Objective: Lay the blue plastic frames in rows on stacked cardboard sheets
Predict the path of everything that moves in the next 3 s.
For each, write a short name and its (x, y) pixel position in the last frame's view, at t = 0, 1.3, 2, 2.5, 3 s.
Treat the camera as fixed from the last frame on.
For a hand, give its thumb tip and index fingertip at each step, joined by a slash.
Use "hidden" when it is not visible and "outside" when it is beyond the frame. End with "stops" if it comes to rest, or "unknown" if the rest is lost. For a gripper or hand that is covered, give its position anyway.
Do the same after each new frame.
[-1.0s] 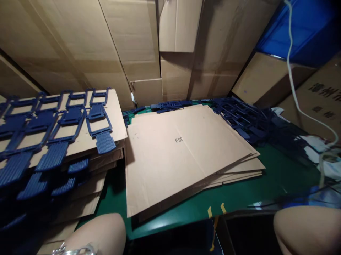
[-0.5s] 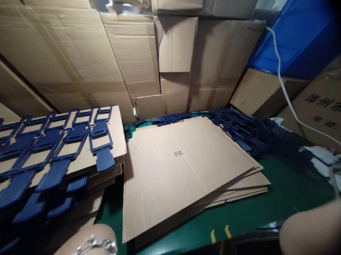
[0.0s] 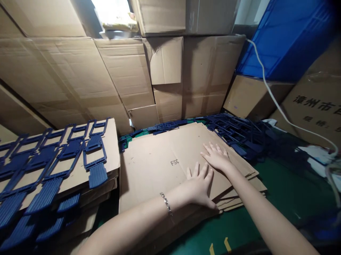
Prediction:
bunch of blue plastic frames: hidden (221, 115) (189, 143) stops
left hand: (223, 214)/(216, 166) (201, 140)/(200, 139) (188, 135)/(188, 140) (188, 136)/(190, 137) (183, 133)/(189, 132)
right hand: (202, 153)/(204, 145) (224, 120)/(225, 122) (209, 125)/(212, 124) unknown

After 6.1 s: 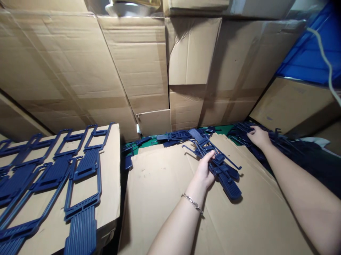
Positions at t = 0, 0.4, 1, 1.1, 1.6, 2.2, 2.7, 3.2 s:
right hand: (249, 133)/(250, 127) (258, 141)/(264, 144) (242, 133)/(250, 136) (239, 133)/(248, 134) (236, 128)/(249, 130) (238, 136)/(246, 131) (242, 130)/(249, 124) (251, 123)/(257, 117)

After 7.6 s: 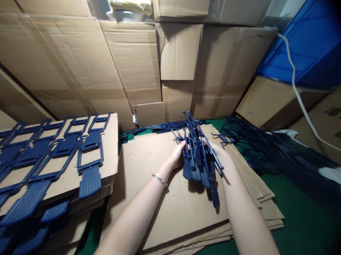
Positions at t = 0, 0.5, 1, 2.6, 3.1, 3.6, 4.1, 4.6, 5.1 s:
bunch of blue plastic frames: (199, 156) (203, 152) (210, 144) (212, 147) stops
blue plastic frame with ribbed tab: hidden (184, 144) (184, 146) (136, 167) stops
blue plastic frame with ribbed tab: hidden hidden hidden (202, 152) (186, 153) (174, 154) (170, 158) (166, 157) (156, 158)
left hand: (187, 141)/(189, 148) (183, 139)/(187, 145) (181, 138)/(189, 139) (199, 143)/(201, 151) (187, 144)/(187, 147) (180, 154)/(174, 151) (166, 152)/(162, 138) (176, 159)/(166, 147) (166, 161)/(160, 149)
right hand: (198, 138)/(194, 142) (208, 134)/(201, 139) (215, 132)/(206, 137) (213, 134)/(209, 139) unknown

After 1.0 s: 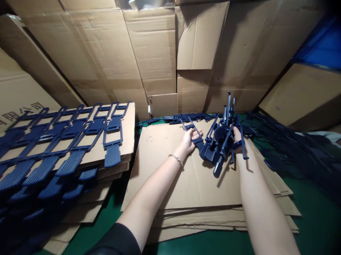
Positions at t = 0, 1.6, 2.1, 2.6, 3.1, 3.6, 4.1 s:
blue plastic frame with ribbed tab: (194, 135) (147, 148) stops
blue plastic frame with ribbed tab: hidden (212, 144) (196, 143) (183, 144) (179, 146) (175, 146) (166, 145)
left hand: (192, 129)/(200, 130) (210, 135)/(211, 143) (197, 135)/(197, 138) (190, 144)/(184, 141) (176, 141)/(173, 127) (185, 149)/(176, 136) (175, 149)/(171, 138)

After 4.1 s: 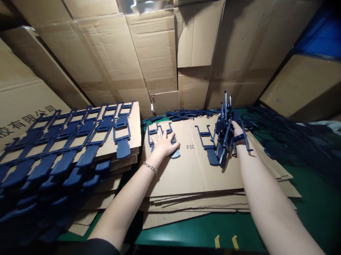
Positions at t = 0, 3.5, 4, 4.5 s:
bunch of blue plastic frames: (225, 132) hidden hidden (193, 132)
blue plastic frame with ribbed tab: (209, 146) (186, 133) (179, 132) hidden
left hand: (179, 143)/(174, 133) (199, 142)/(196, 134) (194, 141)/(189, 132) (178, 116)/(189, 122)

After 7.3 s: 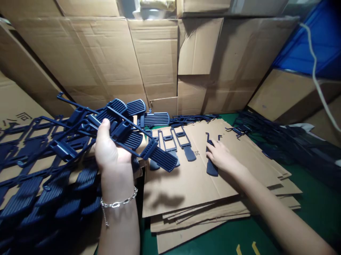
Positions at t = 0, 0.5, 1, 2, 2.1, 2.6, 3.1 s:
bunch of blue plastic frames: (122, 128) (123, 130) (144, 130) (165, 136) (165, 136) (155, 134) (128, 124)
blue plastic frame with ribbed tab: (213, 154) (196, 139) hidden hidden hidden (200, 144) (200, 144)
blue plastic frame with ribbed tab: hidden hidden (170, 157) (187, 160) (185, 158) (195, 148) hidden
right hand: (208, 152)/(205, 147) (195, 146)/(193, 138) (179, 128)/(174, 118) (181, 125)/(182, 123) (182, 124)/(183, 123) (203, 119)/(207, 118) unknown

